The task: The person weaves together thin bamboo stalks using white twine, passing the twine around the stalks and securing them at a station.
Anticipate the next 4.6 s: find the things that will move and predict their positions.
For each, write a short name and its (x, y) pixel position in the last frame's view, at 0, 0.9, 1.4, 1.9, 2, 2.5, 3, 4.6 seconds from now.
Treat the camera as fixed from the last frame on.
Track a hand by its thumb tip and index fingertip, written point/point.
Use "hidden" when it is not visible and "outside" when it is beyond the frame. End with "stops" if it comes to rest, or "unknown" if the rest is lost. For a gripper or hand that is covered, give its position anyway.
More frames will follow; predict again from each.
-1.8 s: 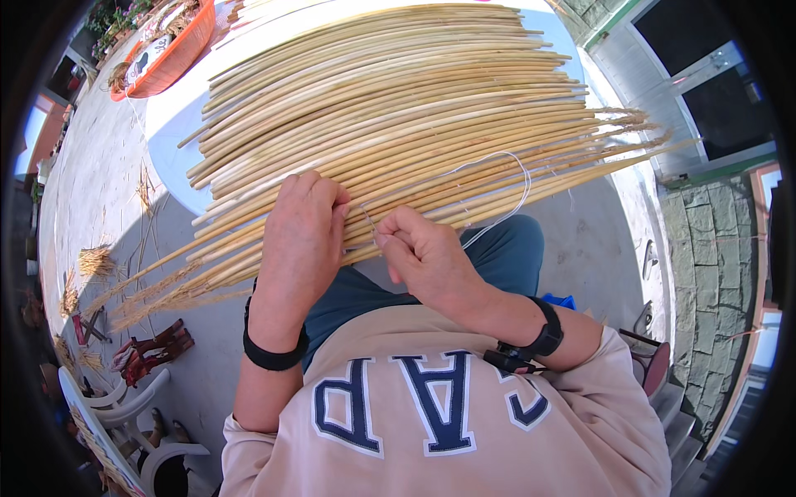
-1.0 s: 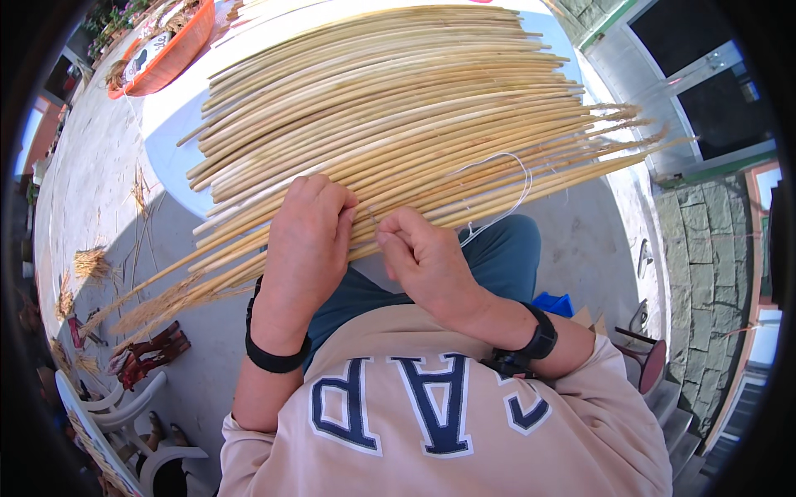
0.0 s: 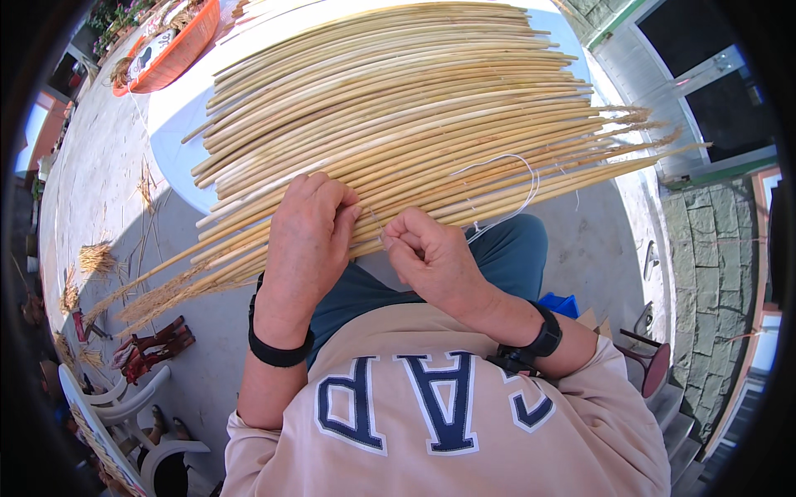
white twine: (519, 157) (518, 158) (518, 158) (518, 157) (518, 157) (518, 158) (518, 170) (544, 166)
metal sewing needle: (377, 220) (379, 222) (381, 225) (381, 225) (382, 224) (377, 217) (377, 196) hidden
right hand: (390, 241)/(391, 244) (390, 241)/(390, 241) (391, 244)/(393, 243) (390, 240)/(389, 242) (390, 240)/(389, 242) (383, 220)/(390, 222) (382, 197)/(387, 188) unknown

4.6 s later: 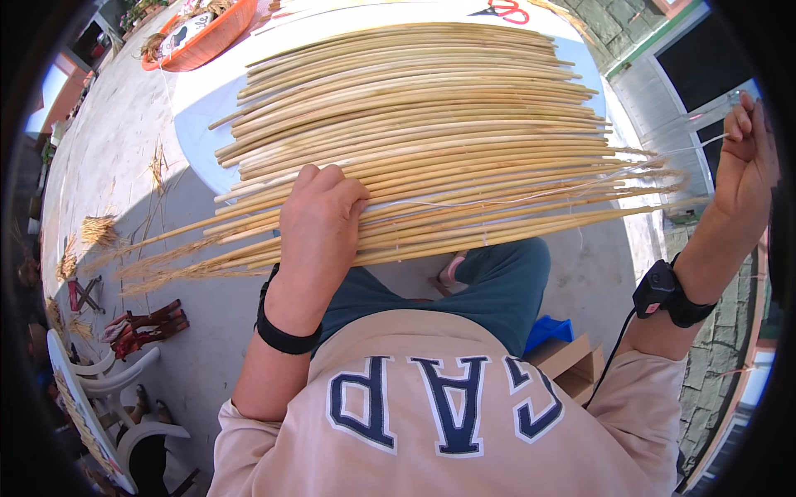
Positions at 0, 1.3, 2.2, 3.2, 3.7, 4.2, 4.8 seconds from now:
stitched panel of bamboo stalks: (410, 226) (423, 237) (422, 236) stops
white twine: (553, 189) (554, 206) (553, 205) (550, 202) (549, 193) (549, 201) (547, 199)
metal sewing needle: (739, 99) (412, 232) (405, 228) (402, 225) (397, 215) (400, 205) (393, 176)
left hand: (360, 199)/(361, 195) (372, 205)/(368, 198) (374, 207)/(371, 197) (381, 208)/(375, 201) (386, 213)/(382, 207) (387, 216)/(387, 209) (380, 214)/(380, 205)

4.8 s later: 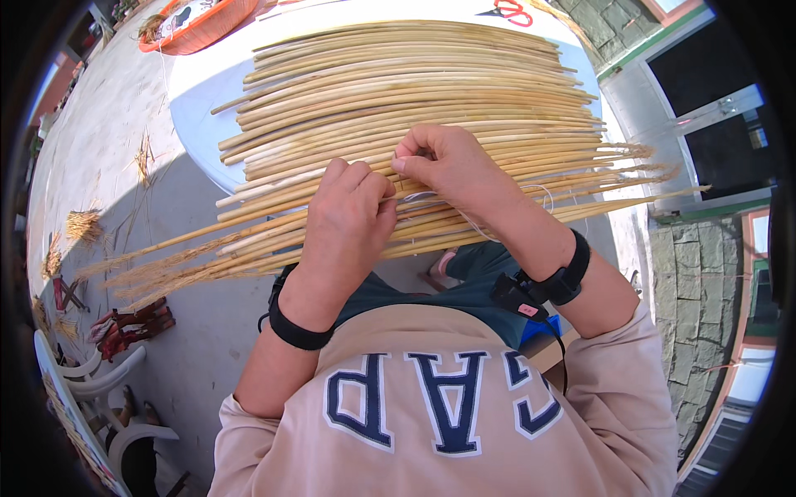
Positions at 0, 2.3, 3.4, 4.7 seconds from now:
white twine: (545, 191) hidden (473, 200) (477, 209)
metal sewing needle: (397, 165) hidden (407, 213) (405, 208)

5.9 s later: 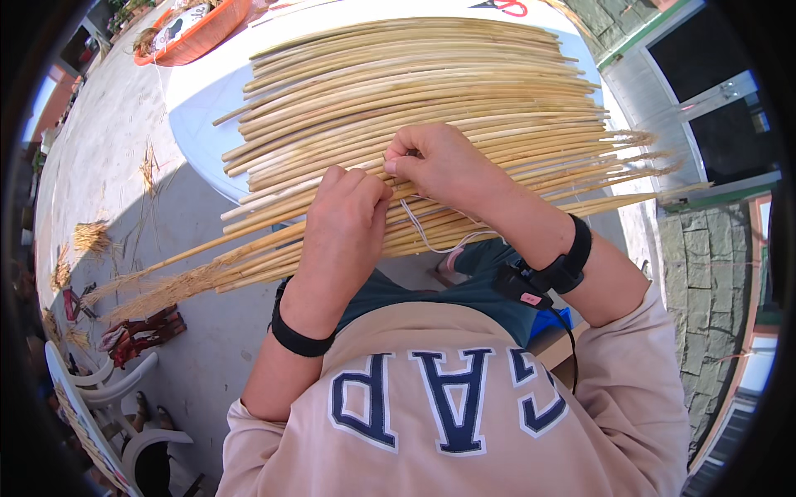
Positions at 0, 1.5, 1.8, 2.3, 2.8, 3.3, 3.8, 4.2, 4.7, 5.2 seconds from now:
white twine: (438, 250) (537, 178) (536, 183) (523, 180) (524, 180) (525, 180) (526, 180) (527, 176) (444, 236) (455, 243)
metal sewing needle: (394, 178) (625, 101) (441, 182) (412, 210) (411, 210) (411, 211) (409, 209) (409, 207) (409, 205) (400, 189)
left hand: (380, 201)/(385, 195) (370, 192)/(369, 187) (377, 192)/(375, 186) (379, 195)/(376, 188) (381, 197)/(379, 188) (382, 197)/(380, 190) (387, 199)/(386, 192) (390, 201)/(392, 193) stops
right hand: (390, 164)/(399, 166) (632, 97)/(607, 91) (445, 201)/(444, 201) (425, 226)/(423, 229) (424, 227)/(421, 229) (424, 228)/(422, 230) (420, 226)/(417, 227) (419, 220)/(418, 224) (432, 166)/(438, 163) (394, 174)/(407, 174)

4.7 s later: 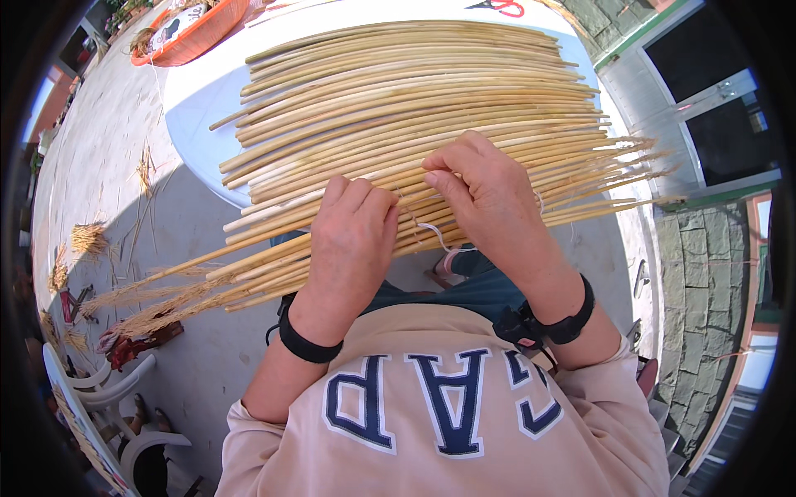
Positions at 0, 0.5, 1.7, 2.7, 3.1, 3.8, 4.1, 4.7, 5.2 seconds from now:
white twine: (443, 242) (454, 248) (567, 127) (537, 161) stops
metal sewing needle: (408, 211) (400, 195) hidden (413, 210) stops
left hand: (392, 210)/(393, 204) (392, 209)/(395, 204) (381, 193)/(385, 190) (379, 192)/(379, 184) (382, 194)/(383, 185) stops
right hand: (431, 173)/(437, 169) (393, 179)/(406, 180) unknown

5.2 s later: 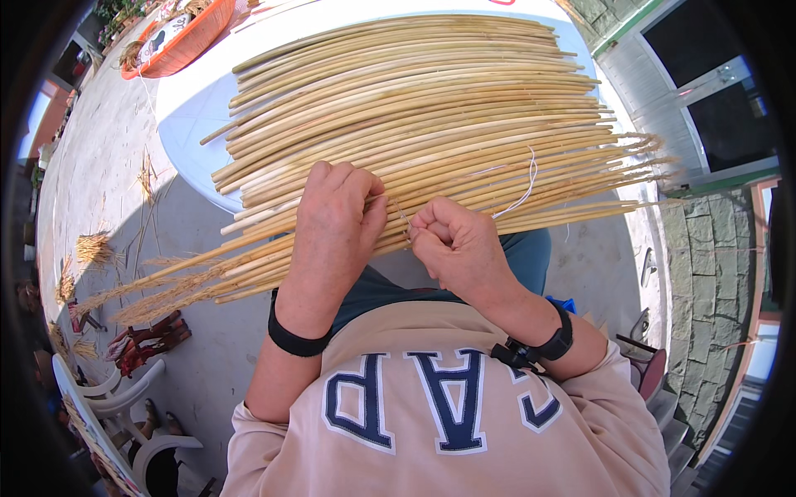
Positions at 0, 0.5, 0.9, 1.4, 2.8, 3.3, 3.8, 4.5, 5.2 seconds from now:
stitched panel of bamboo stalks: (414, 215) (414, 214) (413, 214) (410, 213) (414, 210) (399, 224) (393, 246) (371, 254) (381, 271)
white twine: (534, 163) (533, 162) (534, 164) (535, 163) hidden hidden hidden (445, 153) (412, 146)
left hand: (377, 202)/(375, 195) (378, 202)/(375, 195) (377, 203)/(377, 196) (384, 205)/(385, 198) (380, 201)/(381, 196) (360, 197)/(359, 192) (350, 227)/(349, 206) (328, 217)/(323, 202) (332, 251)/(315, 221)
right hand: (418, 238)/(419, 239) (416, 236)/(417, 238) (412, 235)/(412, 234) (411, 203)/(415, 212) unknown

